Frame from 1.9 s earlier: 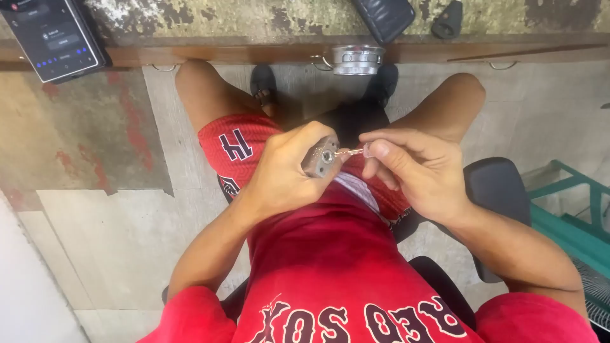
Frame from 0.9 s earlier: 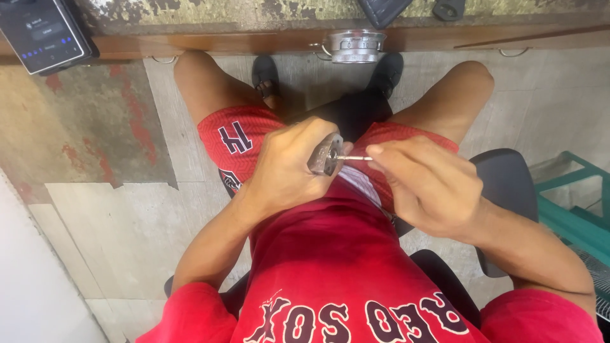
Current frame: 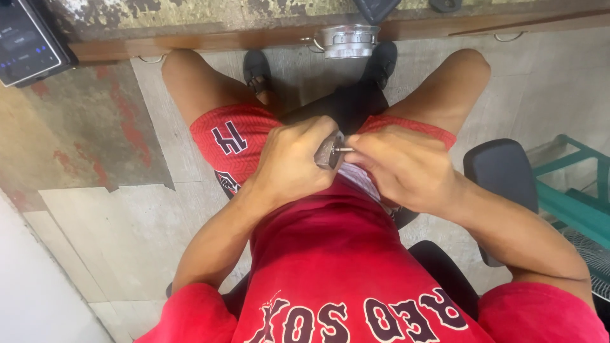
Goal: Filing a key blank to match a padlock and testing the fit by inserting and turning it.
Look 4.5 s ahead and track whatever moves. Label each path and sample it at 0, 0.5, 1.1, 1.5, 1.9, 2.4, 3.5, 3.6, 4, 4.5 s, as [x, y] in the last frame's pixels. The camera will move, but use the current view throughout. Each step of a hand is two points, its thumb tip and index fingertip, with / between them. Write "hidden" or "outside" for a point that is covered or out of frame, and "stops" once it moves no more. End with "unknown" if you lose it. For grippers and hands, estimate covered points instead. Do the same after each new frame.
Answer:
metal padlock: [330, 151] [329, 159] [318, 154] [335, 136] [332, 139] [337, 125] [384, 169] [388, 182] [369, 167] [369, 146]
small key blank: [346, 150] [344, 158] [335, 156] [345, 139] [341, 138] [347, 126] hidden hidden hidden [386, 149]
left hand: [337, 154]/[331, 142] [324, 164]/[329, 145] [317, 134]/[313, 130] [326, 121]/[326, 114] [335, 125]/[320, 125] [332, 110]/[324, 110] [379, 161]/[385, 159] [380, 168]/[384, 170] [356, 160]/[365, 158] [360, 137]/[367, 136]
right hand: [351, 148]/[351, 143] [353, 155]/[350, 160] [340, 144]/[348, 169] [351, 130]/[351, 150] [351, 126]/[357, 154] [354, 116]/[360, 141] [418, 177]/[420, 186] [413, 173]/[409, 200] [389, 163]/[391, 184] [392, 136]/[389, 166]

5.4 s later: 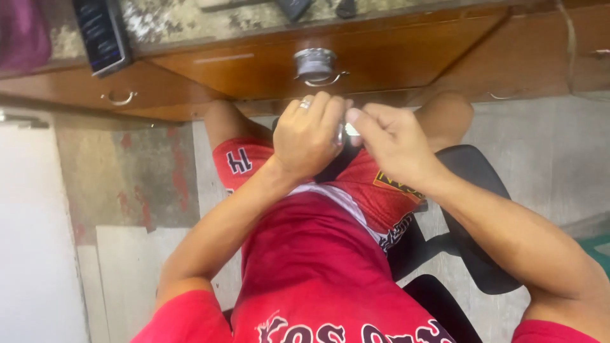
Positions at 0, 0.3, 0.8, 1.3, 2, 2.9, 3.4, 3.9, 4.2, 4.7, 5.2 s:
metal padlock: [339, 134] [344, 124] [343, 145] [333, 153] [315, 193] [308, 160] [300, 180] [293, 187] [296, 184] [295, 182] [299, 192]
small key blank: [351, 130] [354, 122] [359, 148] [340, 150] [323, 190] [349, 154] [350, 172] [350, 179] [344, 175] [351, 172] [349, 175]
left hand: [345, 111]/[340, 111] [361, 129]/[348, 112] [370, 164]/[358, 126] [345, 165]/[340, 158] [306, 201]/[313, 186] [341, 158]/[337, 154] [334, 177]/[333, 172] [325, 178]/[325, 174] [328, 175]/[325, 173] [328, 171]/[325, 168] [330, 179]/[325, 173]
right hand: [350, 109]/[357, 142] [343, 140]/[350, 103] [345, 158]/[348, 132] [358, 147]/[343, 148] [325, 190]/[330, 188] [363, 158]/[356, 144] [386, 163]/[363, 159] [363, 174]/[358, 163] [357, 173]/[356, 161] [364, 181]/[362, 156] [368, 179]/[358, 161]

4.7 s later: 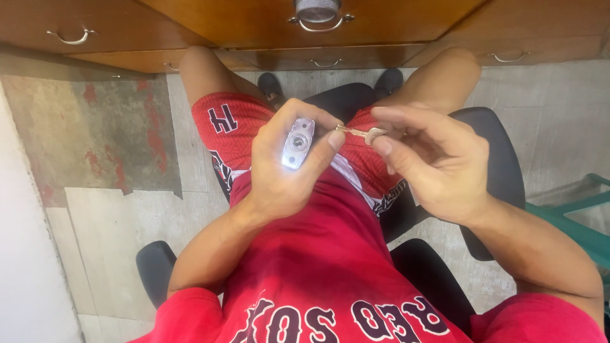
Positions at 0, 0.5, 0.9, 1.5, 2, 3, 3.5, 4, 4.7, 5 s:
metal padlock: [298, 143] [304, 156] [305, 161] [305, 161] [303, 162] hidden hidden hidden outside hidden
small key blank: [364, 133] [363, 137] [360, 138] [359, 140] [361, 142] [369, 102] [350, 55] [326, 30] outside [337, 37]
left hand: [339, 131]/[335, 128] [343, 140]/[336, 133] [345, 145]/[340, 138] stops
right hand: [378, 145]/[377, 115] [383, 143]/[372, 120] [378, 142]/[365, 126] [376, 146]/[368, 129] [383, 146]/[382, 131] [389, 114]/[392, 102] [368, 66]/[372, 50] [343, 39]/[347, 23] [326, 53]/[339, 18] [349, 47]/[354, 31]

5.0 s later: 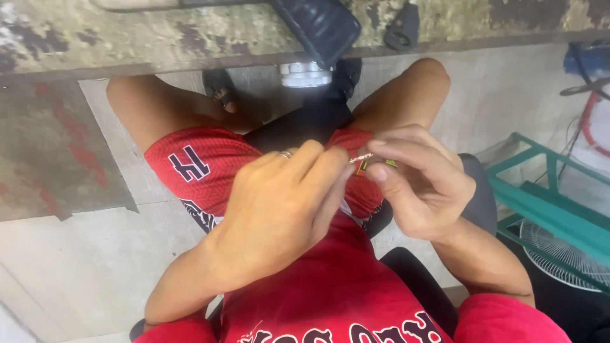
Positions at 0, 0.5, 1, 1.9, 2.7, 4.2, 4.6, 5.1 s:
small key blank: [360, 158] [378, 168] [377, 169] [363, 166] [359, 163] [351, 155] [365, 151] [363, 150]
left hand: [348, 168]/[334, 169] [355, 168]/[362, 156] [352, 170]/[367, 160] [368, 176]/[373, 164] [366, 170]/[370, 158] [353, 164]/[356, 150] [344, 160]/[356, 148] [327, 151]/[353, 144]
right hand: [373, 166]/[375, 146] [389, 168]/[395, 160] [384, 170]/[387, 158] [383, 167]/[386, 155] [380, 165]/[382, 153] [374, 155]/[376, 147] stops

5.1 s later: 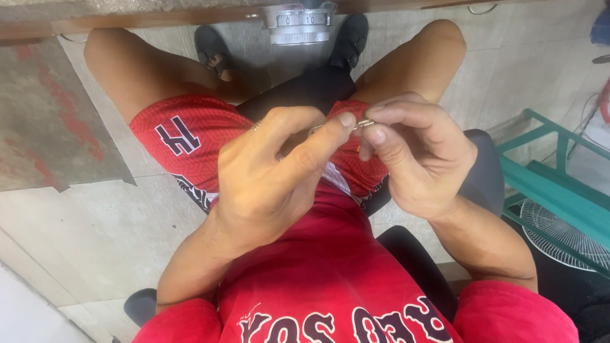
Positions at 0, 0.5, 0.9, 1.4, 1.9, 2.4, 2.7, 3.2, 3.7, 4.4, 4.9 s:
small key blank: [358, 125] [160, 41] outside outside outside outside outside outside outside outside outside
flat metal file with black handle: [312, 4] [312, 4] outside outside outside [242, 46] [240, 47] outside outside outside [255, 65]
left hand: [316, 125]/[345, 117] [135, 61]/[104, 37] outside outside outside outside outside outside outside outside outside
right hand: [372, 129]/[377, 118] [356, 96]/[370, 54] outside [246, 1]/outside [280, 76]/[278, 22] [256, 128]/[243, 93] [250, 126]/[230, 91] [181, 94]/[196, 111] [189, 59]/outside [203, 39]/outside [257, 135]/[237, 99]

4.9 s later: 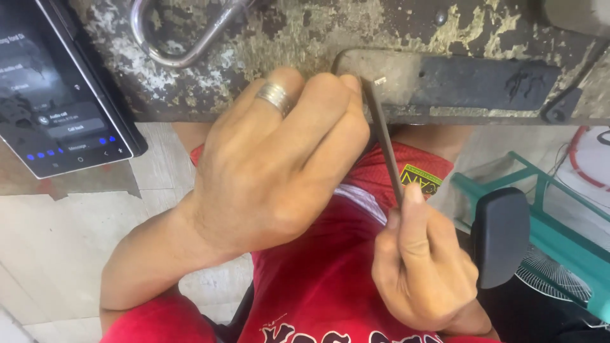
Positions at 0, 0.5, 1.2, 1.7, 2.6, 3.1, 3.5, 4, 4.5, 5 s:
small key blank: [377, 82] [372, 83] [375, 90] [362, 97] [370, 96] [386, 81] [380, 77] [372, 89] [385, 80] [377, 91]
flat metal file with black handle: [384, 143] [400, 100] [394, 151] [385, 108] [383, 116] [362, 65] [365, 79] [422, 109] [360, 75] [447, 106]
left hand: [351, 77]/[340, 118] [336, 89]/[334, 133] [349, 93]/[336, 127] [310, 112]/[338, 91] [302, 115]/[352, 89] [343, 99]/[350, 109] [347, 93]/[342, 121] [338, 84]/[337, 119] [352, 92]/[341, 122] [349, 111]/[338, 132]
right hand: [403, 208]/[415, 189] [412, 190]/[431, 169] [410, 214]/[422, 197] [420, 179]/[423, 167] [409, 193]/[422, 170] [389, 160]/[400, 126] [388, 181]/[399, 147] [428, 195]/[452, 165] [380, 155]/[399, 120] [433, 178]/[474, 151]

